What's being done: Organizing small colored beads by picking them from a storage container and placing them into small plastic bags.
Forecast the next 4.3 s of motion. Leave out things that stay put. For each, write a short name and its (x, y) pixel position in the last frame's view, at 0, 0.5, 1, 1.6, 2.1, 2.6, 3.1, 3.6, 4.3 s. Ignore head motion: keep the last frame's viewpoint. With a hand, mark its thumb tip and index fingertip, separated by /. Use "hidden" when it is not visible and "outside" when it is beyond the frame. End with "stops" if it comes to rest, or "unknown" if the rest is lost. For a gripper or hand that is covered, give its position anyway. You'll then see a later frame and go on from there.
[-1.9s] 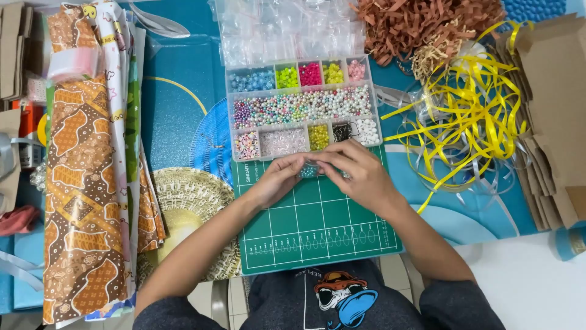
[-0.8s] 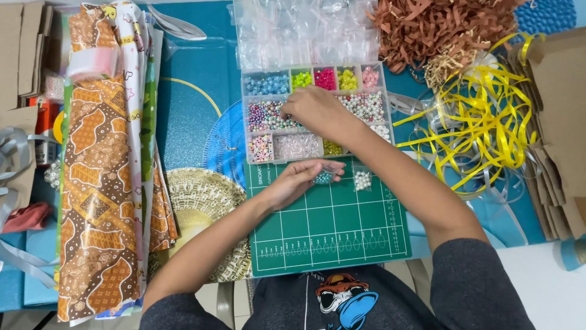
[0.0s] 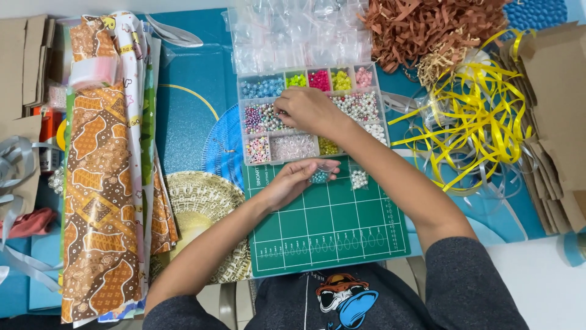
right hand: (280, 116)/(282, 114) (289, 112)/(288, 110) (307, 133)/(310, 122) (331, 159)/(327, 136) (333, 153)/(324, 145) (293, 105)/(288, 103) (288, 105)/(287, 106) stops

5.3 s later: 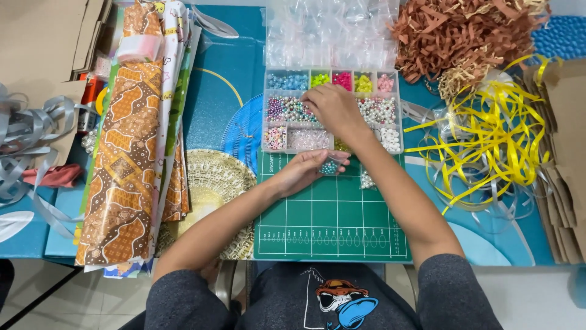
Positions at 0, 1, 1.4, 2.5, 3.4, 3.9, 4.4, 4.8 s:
right hand: (306, 103)/(306, 101) (305, 113)/(302, 107) (305, 107)/(304, 105) (316, 114)/(316, 108) (337, 155)/(335, 147) (340, 151)/(339, 146) (338, 153)/(331, 146) (334, 163)/(333, 153)

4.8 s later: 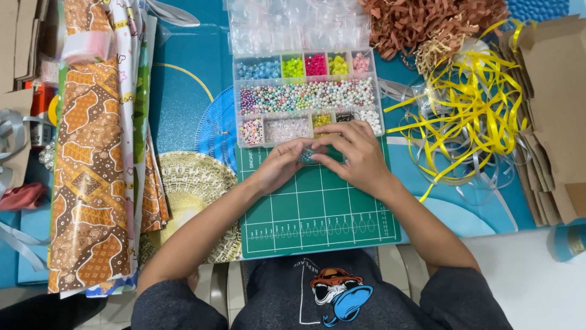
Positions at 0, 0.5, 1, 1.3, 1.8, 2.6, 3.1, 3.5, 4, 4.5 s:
small clear bag of teal beads: (309, 154) (330, 166) (321, 163) (322, 164) (321, 164) (322, 163) (326, 167) (329, 167) (326, 170) (323, 169)
left hand: (303, 141)/(322, 141) (303, 154)/(319, 145) (330, 172)/(331, 151) (330, 177)/(329, 159) (330, 181)/(330, 165) (329, 170)/(329, 157) (327, 171)/(325, 159) (327, 172)/(325, 155) (321, 163)/(323, 158) (321, 162)/(321, 156)
right hand: (314, 154)/(313, 144) (333, 166)/(333, 163) (331, 160)/(329, 155) (329, 157)/(329, 154) (328, 157)/(329, 153) (328, 155)/(329, 153) (328, 159)/(331, 146) (328, 153)/(326, 150) stops

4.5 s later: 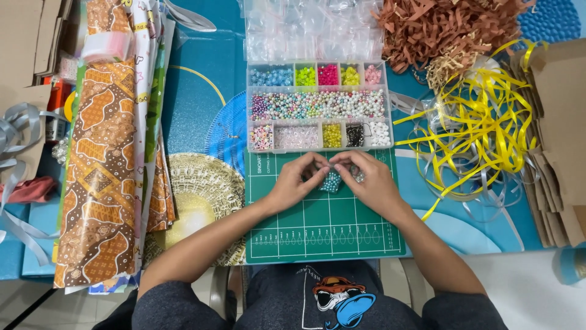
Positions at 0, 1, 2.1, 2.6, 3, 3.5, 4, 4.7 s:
left hand: (328, 171)/(329, 165) (327, 169)/(326, 160) (327, 170)/(326, 161) (327, 170)/(328, 161) (326, 169)/(327, 161) (326, 170)/(327, 161) (326, 170)/(326, 162) (274, 14)/(266, 15)

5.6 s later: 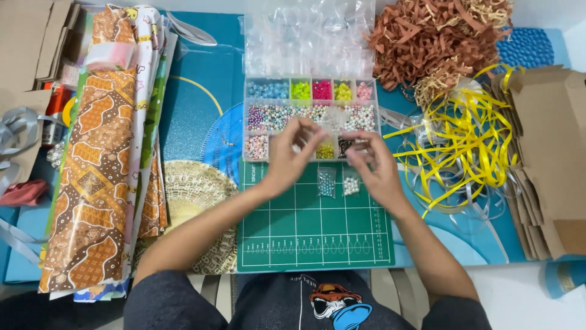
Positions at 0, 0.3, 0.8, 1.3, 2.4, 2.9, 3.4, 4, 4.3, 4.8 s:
small clear bag for pastel beads: (333, 124) (326, 163) (325, 172) (322, 172) (321, 179) (313, 185) (307, 188) (307, 189) (309, 187) (313, 184)
left hand: (328, 136)/(319, 132) (326, 173)/(321, 167) (328, 173)/(321, 173) (322, 172)/(319, 170) (321, 170)/(336, 170) (309, 175)/(328, 176) (305, 183)/(318, 177) (307, 181)/(316, 179) (307, 176)/(320, 178) (306, 173)/(324, 175)
right hand: (348, 151)/(346, 135) (331, 154)/(332, 144) (326, 167)/(326, 162) (324, 167)/(325, 164) (319, 175)/(328, 179) (300, 150)/(301, 146) (257, 156)/(260, 150) (256, 155)/(260, 151) (258, 145)/(255, 143) (322, 168)/(319, 161)

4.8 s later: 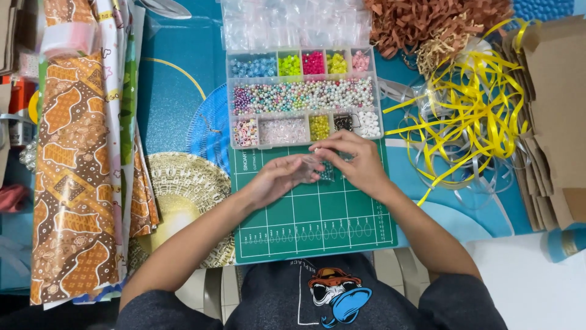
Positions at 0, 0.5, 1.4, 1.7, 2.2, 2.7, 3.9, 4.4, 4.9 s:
left hand: (300, 158)/(320, 158) (301, 160)/(319, 161) (300, 162)/(320, 160) (300, 161)/(319, 159) (299, 161)/(319, 159) (299, 160)/(319, 159) (297, 167)/(313, 164) (298, 163)/(310, 166) (297, 157)/(318, 156)
right hand: (317, 153)/(313, 145) (316, 155)/(310, 149) (314, 158)/(310, 148) (315, 158)/(309, 152) (313, 156)/(307, 151) (313, 154)/(304, 151) (246, 136)/(253, 131) (242, 129)/(247, 131) (293, 135)/(296, 128)

